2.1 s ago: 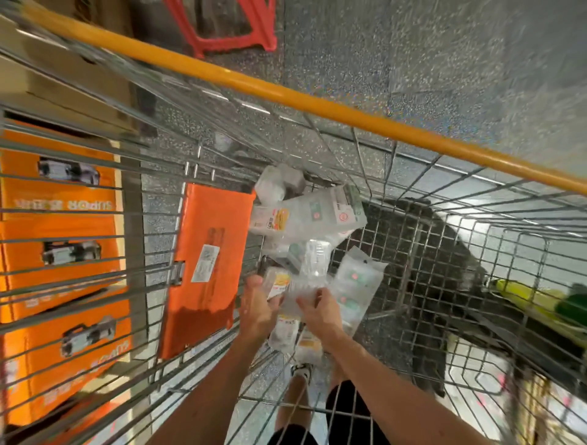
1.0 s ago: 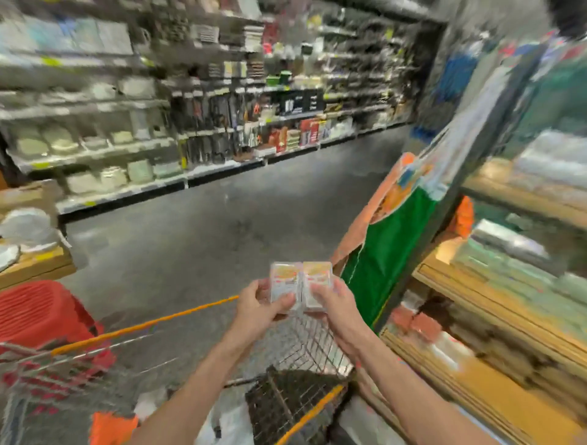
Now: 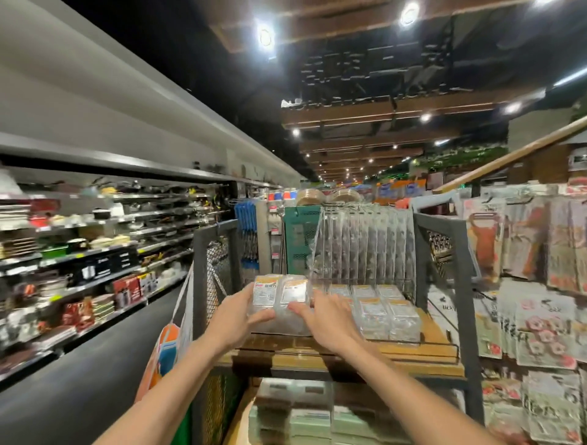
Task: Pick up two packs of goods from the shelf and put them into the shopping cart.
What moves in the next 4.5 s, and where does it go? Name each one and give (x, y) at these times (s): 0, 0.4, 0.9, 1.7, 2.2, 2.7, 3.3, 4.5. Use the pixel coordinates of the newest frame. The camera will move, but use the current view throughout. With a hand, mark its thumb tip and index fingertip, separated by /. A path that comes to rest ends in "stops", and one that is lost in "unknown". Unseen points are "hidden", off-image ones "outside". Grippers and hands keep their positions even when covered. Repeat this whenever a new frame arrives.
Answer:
left hand: (284, 311)/(271, 286) (269, 306)/(250, 284) (212, 360)/(206, 330) unknown
right hand: (287, 298)/(300, 299) (284, 297)/(302, 291) (243, 353)/(256, 319) unknown

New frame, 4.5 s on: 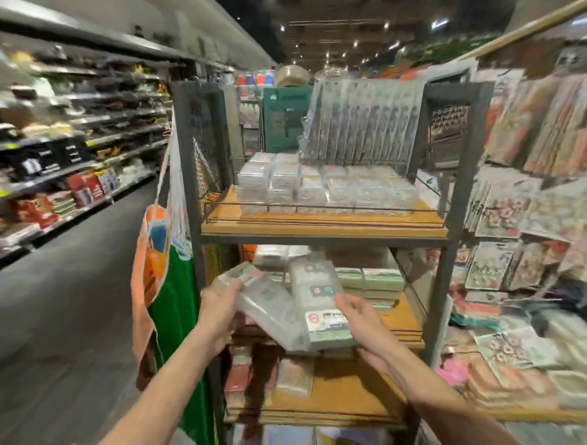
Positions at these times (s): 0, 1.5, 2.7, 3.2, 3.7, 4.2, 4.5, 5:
long flat translucent pack with green label: (261, 303) (261, 277) hidden hidden hidden (302, 270) stops
long flat translucent pack with green label: (319, 303) (306, 272) hidden hidden hidden (313, 277) stops
small clear plastic box with orange label: outside outside outside outside outside outside (174, 295) (309, 154)
small clear plastic box with orange label: outside outside outside outside outside outside (212, 293) (342, 159)
left hand: (245, 284)/(247, 282) (277, 266)/(262, 277) outside outside outside outside (205, 321)/(164, 267) (328, 179)/(295, 129)
right hand: (334, 296)/(330, 301) (302, 273)/(306, 278) outside outside outside outside/(89, 444) (213, 276)/(223, 269) (338, 169)/(357, 147)

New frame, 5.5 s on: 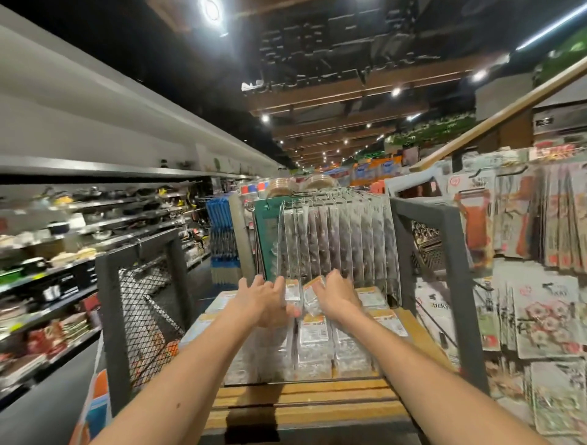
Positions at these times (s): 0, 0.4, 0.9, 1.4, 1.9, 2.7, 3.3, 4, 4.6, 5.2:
small clear plastic box with orange label: hidden hidden hidden hidden hidden hidden outside outside (285, 315) (280, 317)
small clear plastic box with orange label: hidden hidden hidden hidden hidden hidden outside outside (320, 324) (311, 320)
left hand: (303, 308)/(277, 283) (300, 308)/(281, 286) outside unknown
right hand: (316, 280)/(324, 285) (311, 280)/(329, 282) outside unknown

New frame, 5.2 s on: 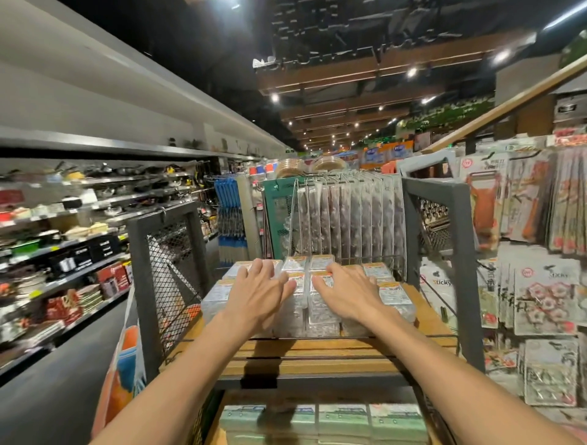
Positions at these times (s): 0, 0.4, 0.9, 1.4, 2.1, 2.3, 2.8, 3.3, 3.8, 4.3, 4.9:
small clear plastic box with orange label: (322, 287) hidden hidden hidden hidden hidden hidden hidden (313, 309) stops
small clear plastic box with orange label: hidden hidden hidden hidden hidden hidden hidden hidden outside (304, 399) (348, 249)
small clear plastic box with orange label: hidden hidden hidden hidden hidden hidden hidden outside outside (388, 414) (379, 254)
left hand: (290, 278)/(283, 277) (239, 321)/(234, 314) unknown
right hand: (316, 273)/(328, 266) (259, 316)/(271, 290) unknown

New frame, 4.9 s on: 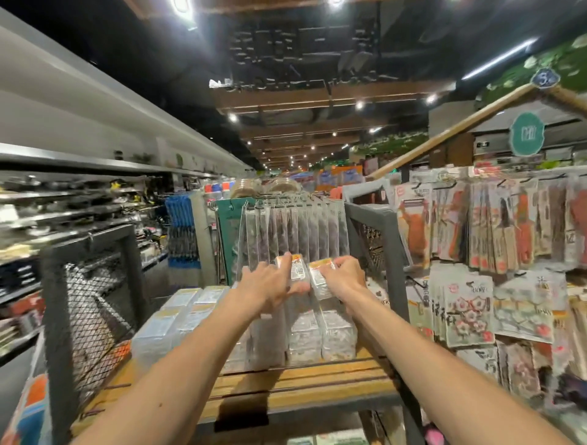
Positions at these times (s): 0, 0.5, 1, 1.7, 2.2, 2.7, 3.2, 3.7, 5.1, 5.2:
small clear plastic box with orange label: (293, 273) (299, 287) stops
small clear plastic box with orange label: hidden hidden hidden hidden hidden hidden hidden outside (305, 308) (305, 312)
small clear plastic box with orange label: hidden hidden hidden hidden hidden hidden hidden outside (338, 305) (339, 307)
left hand: (312, 285)/(288, 254) (319, 295)/(297, 275) outside unknown
right hand: (324, 264)/(331, 263) (324, 271)/(339, 270) outside unknown

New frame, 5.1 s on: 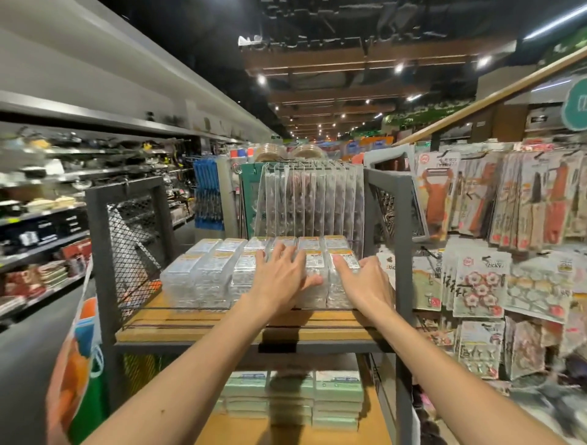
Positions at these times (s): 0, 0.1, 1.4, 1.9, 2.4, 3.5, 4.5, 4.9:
small clear plastic box with orange label: hidden hidden hidden hidden hidden outside (239, 253) (247, 255)
small clear plastic box with orange label: hidden hidden hidden hidden hidden outside (278, 261) (277, 253)

